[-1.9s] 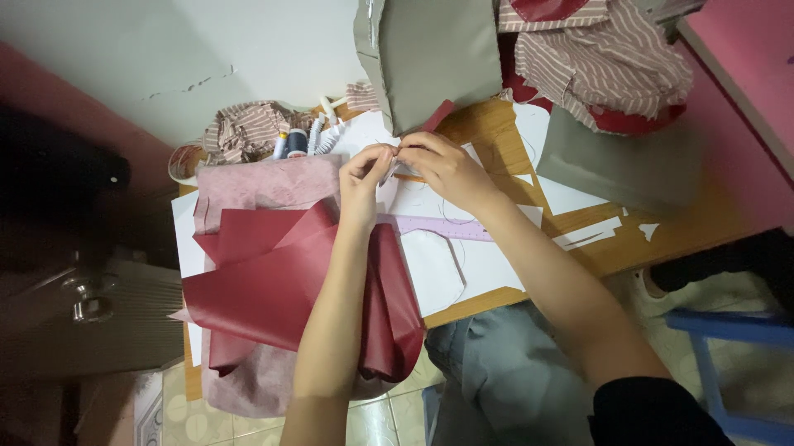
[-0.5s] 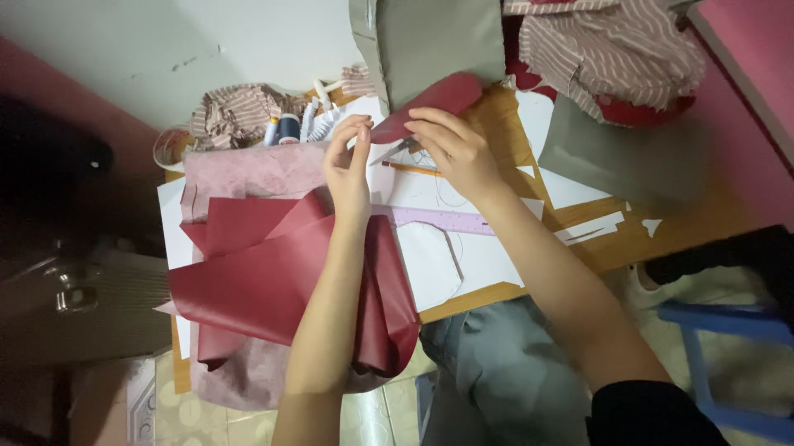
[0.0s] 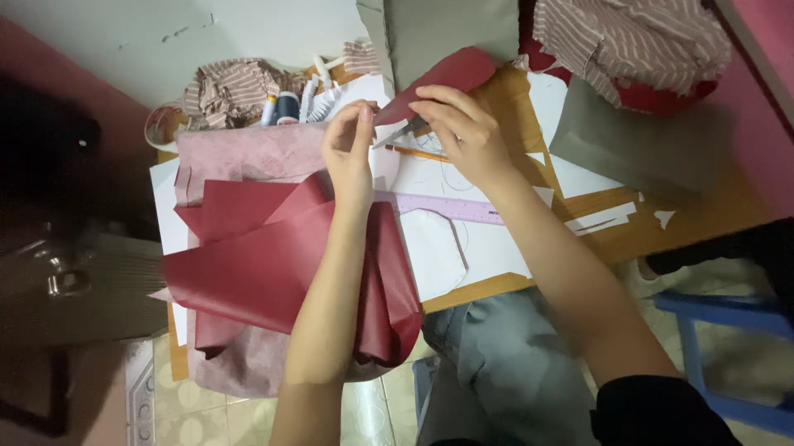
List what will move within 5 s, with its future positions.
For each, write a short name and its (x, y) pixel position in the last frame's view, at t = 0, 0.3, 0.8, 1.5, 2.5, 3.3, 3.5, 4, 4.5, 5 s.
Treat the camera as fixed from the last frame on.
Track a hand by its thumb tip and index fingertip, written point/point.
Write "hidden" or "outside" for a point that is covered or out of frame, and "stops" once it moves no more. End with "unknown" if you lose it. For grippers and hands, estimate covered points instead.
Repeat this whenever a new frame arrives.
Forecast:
rounded red leather piece with white stitched backing: (434, 84) (435, 82) (424, 72) (442, 149) (493, 301) (501, 334) (497, 329) (486, 307) (490, 299) (497, 293)
sewing needle with black thread: (371, 110) (372, 111) (377, 112) (406, 173) (445, 364) (457, 416) (458, 409) (422, 385) (413, 396) (396, 438)
left hand: (365, 109)/(370, 110) (365, 111)/(371, 108) (369, 112)/(371, 111) (399, 173)/(405, 173) (444, 366)/(455, 362) (454, 414)/(468, 406) (444, 406)/(456, 401) (408, 384)/(411, 380) (402, 394)/(405, 392) (376, 444)/(383, 438)
right hand: (426, 110)/(413, 105) (418, 113)/(410, 107) (430, 121)/(407, 110) (450, 199)/(435, 192) (511, 370)/(502, 369) (520, 399)/(508, 401) (519, 384)/(511, 383) (494, 358)/(490, 358) (489, 345)/(480, 342) (496, 338)/(492, 332)

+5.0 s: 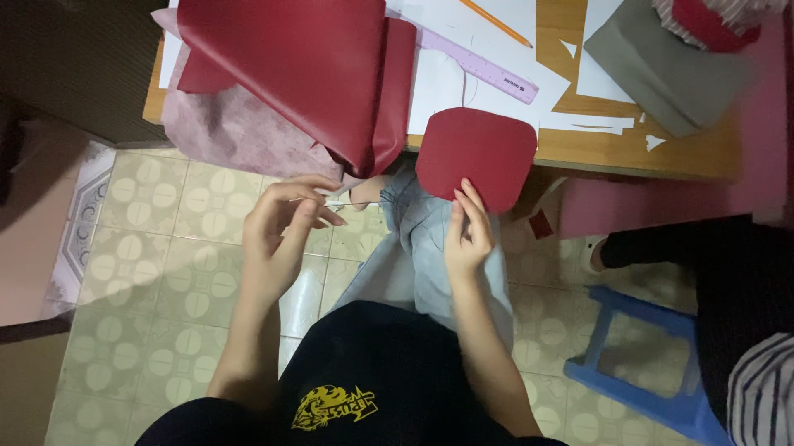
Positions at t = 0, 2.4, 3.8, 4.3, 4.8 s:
rounded red leather piece with white stitched backing: (476, 157) (479, 151) (474, 156) (485, 190) (438, 237)
right hand: (457, 202)/(456, 194) (460, 196)/(461, 194) (454, 200)/(455, 198) (492, 215)/(496, 203) (484, 236)/(479, 226)

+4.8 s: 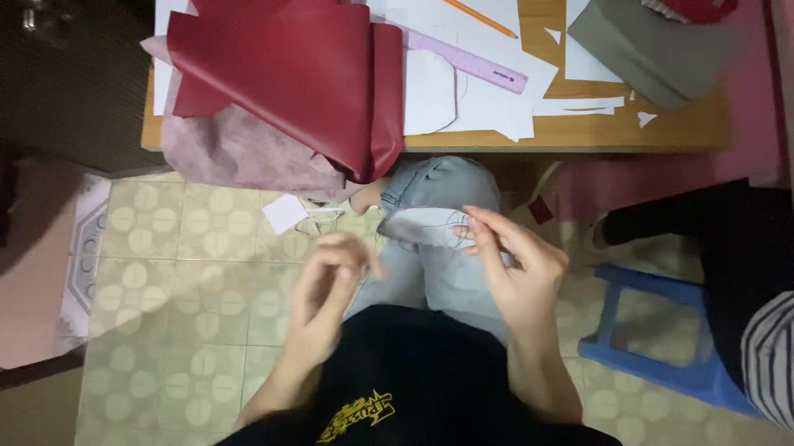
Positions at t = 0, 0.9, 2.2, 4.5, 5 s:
rounded red leather piece with white stitched backing: (432, 227) (413, 226) (450, 184) (568, 78) (574, 56)
left hand: (348, 272)/(360, 280) (383, 258)/(393, 270) (305, 330)/(315, 333) unknown
right hand: (477, 220)/(471, 211) (457, 232)/(449, 228) (482, 199)/(480, 192) (530, 129)/(530, 121) (535, 108)/(537, 99)

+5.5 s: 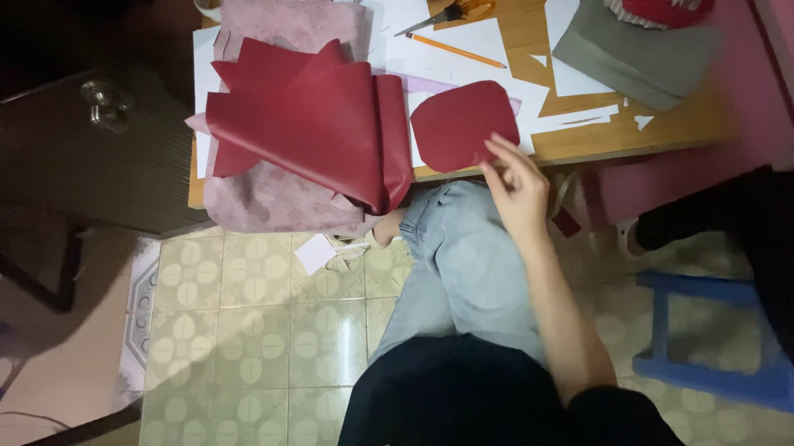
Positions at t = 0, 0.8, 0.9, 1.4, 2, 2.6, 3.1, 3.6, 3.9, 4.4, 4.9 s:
rounded red leather piece with white stitched backing: (464, 125) (463, 129) (463, 129) (469, 128) (472, 132) (457, 23) (446, 39) (448, 37) (448, 43) (448, 39) (457, 36)
sewing needle with black thread: hidden (447, 286) (451, 286) hidden hidden hidden (450, 101) (458, 101) (459, 109) (463, 109) (465, 107)
right hand: (484, 167)/(487, 148) (442, 302)/(443, 291) (446, 303)/(448, 294) (582, 307)/(572, 297) outside (509, 1)/outside (454, 4)/outside (448, 12)/(453, 22) (448, 21)/(455, 30) (452, 13)/(459, 23) (466, 6)/(471, 19)

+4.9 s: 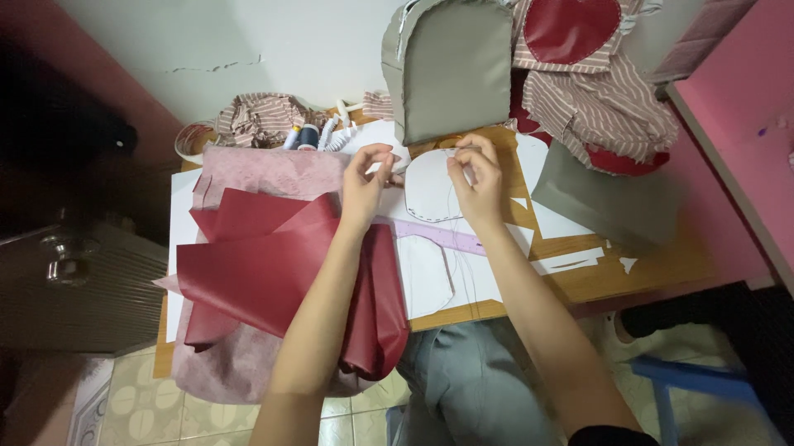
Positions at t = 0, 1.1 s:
left hand: (392, 156)/(389, 148) (411, 163)/(411, 156)

